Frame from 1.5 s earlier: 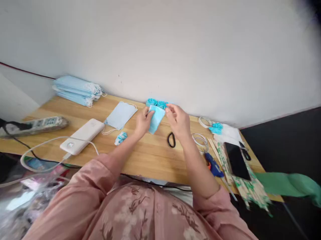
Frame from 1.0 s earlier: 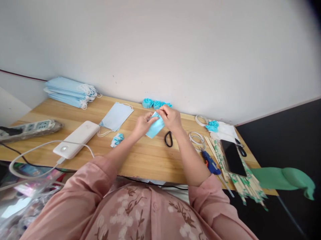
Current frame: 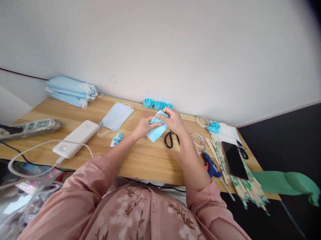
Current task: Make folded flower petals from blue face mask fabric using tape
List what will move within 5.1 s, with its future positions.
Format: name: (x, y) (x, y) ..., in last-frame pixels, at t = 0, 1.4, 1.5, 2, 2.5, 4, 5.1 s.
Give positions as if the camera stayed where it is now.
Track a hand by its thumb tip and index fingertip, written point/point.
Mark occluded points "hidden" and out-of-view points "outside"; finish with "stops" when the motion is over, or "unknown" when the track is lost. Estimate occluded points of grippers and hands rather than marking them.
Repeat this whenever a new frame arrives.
folded blue mask fabric piece: (157, 128) (148, 110) (147, 110) (141, 115) (151, 122) (146, 115) (150, 121)
left hand: (162, 124)/(158, 125) (144, 106)/(143, 107) (141, 105)/(142, 106) (136, 104)/(134, 112) (148, 112)/(146, 119) (143, 107)/(139, 113) (149, 111)/(144, 116)
right hand: (157, 116)/(161, 118) (147, 119)/(149, 120) (147, 120)/(150, 121) (139, 128)/(141, 130) (153, 113)/(155, 119) (147, 116)/(152, 127) (160, 111)/(157, 121)

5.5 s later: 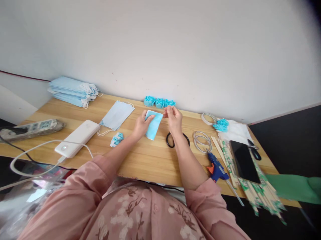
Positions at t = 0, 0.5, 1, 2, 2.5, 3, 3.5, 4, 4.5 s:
folded blue mask fabric piece: (153, 124) (153, 132) (154, 126) (137, 110) (138, 111) (145, 116) (151, 127) (147, 117) (147, 118)
left hand: (153, 115)/(148, 119) (159, 121)/(155, 123) (156, 116)/(153, 121) (132, 102)/(134, 106) (133, 102)/(135, 106) (143, 107)/(142, 112) (155, 116)/(149, 121) (145, 110)/(145, 115) (145, 109)/(144, 114)
right hand: (168, 106)/(164, 111) (154, 113)/(154, 118) (166, 107)/(158, 109) (138, 125)/(141, 126) (140, 125)/(144, 128) (154, 115)/(152, 112) (149, 108)/(151, 113) (147, 111)/(152, 121) (165, 109)/(157, 116)

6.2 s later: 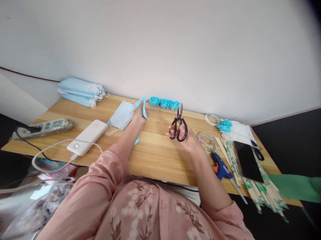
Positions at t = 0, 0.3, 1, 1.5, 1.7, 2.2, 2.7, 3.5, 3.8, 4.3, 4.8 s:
folded blue mask fabric piece: hidden (143, 107) (147, 108) (151, 109) (152, 109) (152, 109) (152, 109) (150, 109) (151, 109) (152, 110) (158, 113)
black-handled scissors: (179, 123) (163, 129) (163, 131) (163, 131) (164, 131) (165, 133) (164, 134) (164, 134) (166, 134) (167, 134) (169, 133)
right hand: (178, 125)/(173, 119) (166, 127)/(156, 124) (163, 128)/(153, 127) (164, 126)/(154, 126) (165, 126)/(155, 127) (165, 127)/(156, 128) (164, 127)/(155, 129) (167, 129)/(156, 129) (168, 128)/(158, 127) (169, 127)/(157, 126) (170, 126)/(159, 124)

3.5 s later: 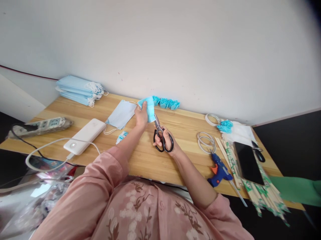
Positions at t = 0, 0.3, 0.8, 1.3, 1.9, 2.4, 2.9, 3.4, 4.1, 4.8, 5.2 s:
folded blue mask fabric piece: (149, 108) (150, 109) (151, 109) (156, 112) (155, 111) (155, 111) (155, 111) (155, 111) (158, 112) stops
black-handled scissors: (161, 134) (163, 134) (163, 133) (165, 133) stops
left hand: (145, 101)/(146, 105) (145, 102)/(147, 105) (148, 102)/(148, 106) (153, 105)/(152, 111) (151, 104)/(153, 107) (151, 103)/(152, 107) (150, 103)/(152, 107) (152, 104)/(153, 108) (156, 105)/(155, 112) stops
right hand: (165, 128)/(154, 129) (166, 128)/(156, 127) (167, 127)/(156, 126) (169, 125)/(158, 124) (169, 125)/(160, 119) (167, 125)/(161, 118) (166, 125)/(159, 120) (170, 125)/(158, 122) (171, 123)/(162, 119) (169, 124)/(163, 119) (168, 124)/(162, 119)

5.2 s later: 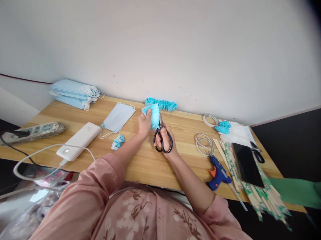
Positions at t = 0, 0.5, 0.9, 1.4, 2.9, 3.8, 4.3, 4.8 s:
folded blue mask fabric piece: (153, 115) (152, 115) (154, 116) (155, 116) (158, 117) (158, 117) (157, 119) (160, 120)
left hand: (150, 109)/(151, 113) (150, 108)/(151, 112) (152, 108)/(152, 115) (153, 110)/(152, 115) (157, 112)/(156, 117) (156, 111)/(155, 116) (156, 111)/(154, 117) (161, 114)/(156, 121)
right hand: (163, 127)/(158, 122) (168, 128)/(156, 123) (169, 127)/(157, 122) (169, 127)/(156, 123) (169, 127)/(163, 119) (167, 127)/(163, 119) (171, 127)/(160, 119) (173, 125)/(162, 120)

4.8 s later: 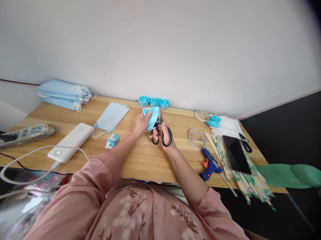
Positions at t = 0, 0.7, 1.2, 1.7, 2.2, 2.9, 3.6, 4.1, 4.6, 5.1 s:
folded blue mask fabric piece: (152, 117) (153, 117) (153, 117) (152, 117) (152, 117) (154, 117) (122, 93) (136, 106) (150, 128) (158, 118)
black-handled scissors: (160, 128) (160, 128) (160, 128) (160, 128) (161, 128) (162, 128) (178, 122) (177, 125) (186, 127) (186, 127)
left hand: (153, 111)/(149, 118) (152, 111)/(150, 118) (152, 111)/(150, 118) (153, 111)/(149, 117) (152, 111)/(149, 117) (153, 111)/(150, 118) (117, 82)/(129, 83) (138, 96)/(136, 104) (155, 119)/(150, 124) (153, 117)/(150, 122)
right hand: (165, 121)/(155, 116) (163, 121)/(157, 115) (163, 122)/(157, 115) (167, 120)/(155, 116) (167, 120)/(155, 116) (165, 120)/(158, 114) (191, 116)/(174, 113) (173, 126)/(176, 120) (153, 116)/(152, 111) (171, 110)/(169, 114)

